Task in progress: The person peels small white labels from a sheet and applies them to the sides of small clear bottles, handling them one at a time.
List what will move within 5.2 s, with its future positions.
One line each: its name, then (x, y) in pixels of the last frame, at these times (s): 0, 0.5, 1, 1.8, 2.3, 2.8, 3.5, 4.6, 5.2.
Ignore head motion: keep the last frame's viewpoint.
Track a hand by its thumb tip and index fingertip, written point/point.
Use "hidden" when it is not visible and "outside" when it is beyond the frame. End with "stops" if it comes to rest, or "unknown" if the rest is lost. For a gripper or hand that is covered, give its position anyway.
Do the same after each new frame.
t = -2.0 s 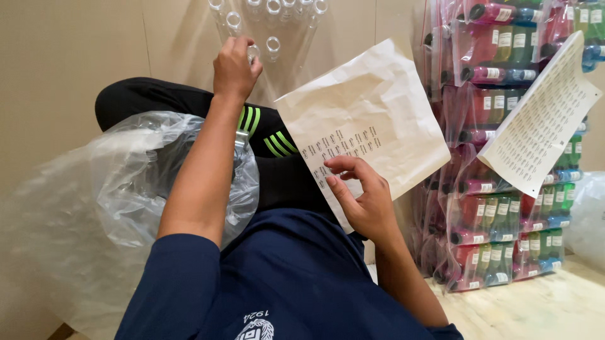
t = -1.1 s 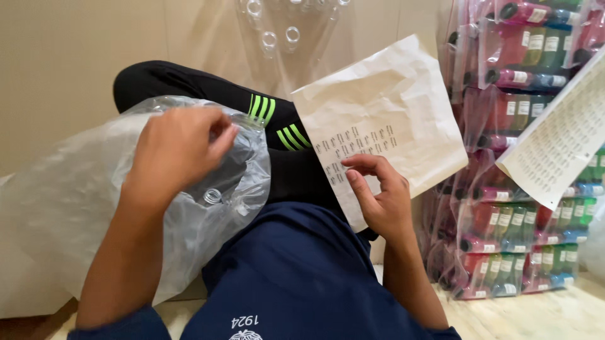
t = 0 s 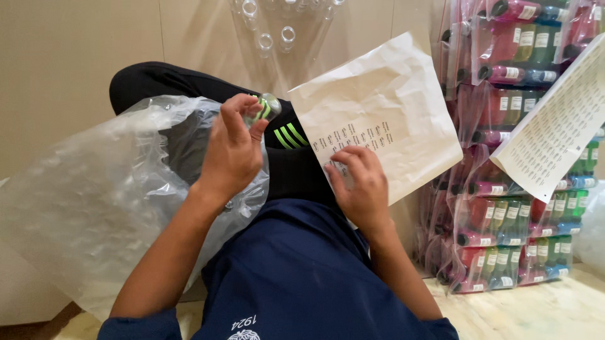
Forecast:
small clear bottle: (262, 109) (289, 113) (292, 116) (304, 126) (307, 125) (309, 125) (293, 118) (296, 127) (309, 129)
small white label: hidden hidden hidden hidden hidden hidden (342, 154) (342, 143) (334, 140)
left hand: (265, 120)/(253, 103) (313, 122)/(293, 112) (320, 120)/(302, 110) (329, 133)/(314, 118) (331, 135)/(317, 120) (337, 132)/(323, 131) (318, 113)/(296, 123) (311, 147)/(298, 97) (308, 138)/(296, 104)
right hand: (327, 163)/(333, 158) (310, 155)/(322, 153) (318, 149)/(327, 147) (333, 153)/(333, 151) (335, 152)/(332, 155) (331, 151)/(336, 151) (353, 152)/(353, 157) (362, 154)/(355, 141) (369, 156)/(362, 130)

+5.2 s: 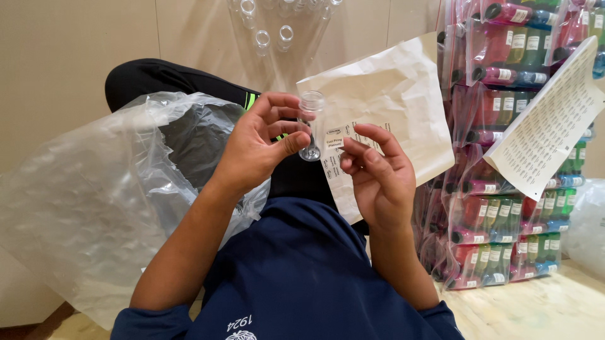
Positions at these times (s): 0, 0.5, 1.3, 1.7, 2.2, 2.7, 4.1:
small clear bottle: (310, 127) (309, 125) (310, 126) (310, 128) (310, 126) (300, 119) (299, 118)
small white label: (335, 138) (320, 145) (318, 147) (318, 148) (318, 146) (309, 134) (299, 132)
left hand: (309, 136)/(297, 102) (306, 135)/(298, 101) (306, 135)/(297, 101) (306, 135)/(299, 102) (307, 135)/(298, 102) (298, 124)/(287, 97) (301, 130)/(292, 75)
right hand: (369, 153)/(362, 128) (369, 162)/(350, 133) (366, 160)/(345, 135) (359, 160)/(345, 137) (315, 183)/(322, 145) (301, 181)/(308, 147) (302, 174)/(299, 148)

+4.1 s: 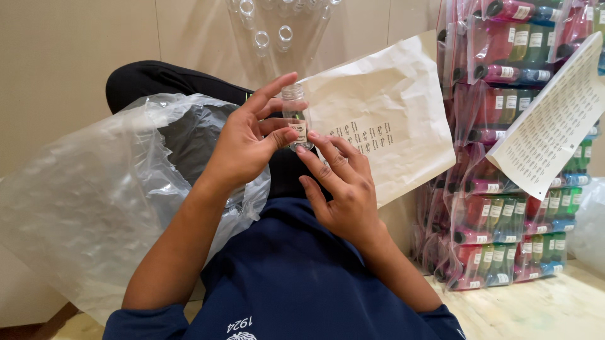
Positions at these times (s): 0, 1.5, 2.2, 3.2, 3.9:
small clear bottle: (297, 118) (312, 145) (312, 146) (319, 157) (317, 158)
small white label: (297, 132) (320, 155) (320, 154) hidden hidden
left hand: (299, 130)/(289, 75) (309, 140)/(312, 112) (320, 154)/(302, 119) (329, 164)/(315, 132) (324, 166)/(313, 132)
right hand: (301, 174)/(297, 148) (326, 165)/(333, 151) (322, 163)/(323, 158) (318, 177)/(317, 171) (322, 179)/(318, 172)

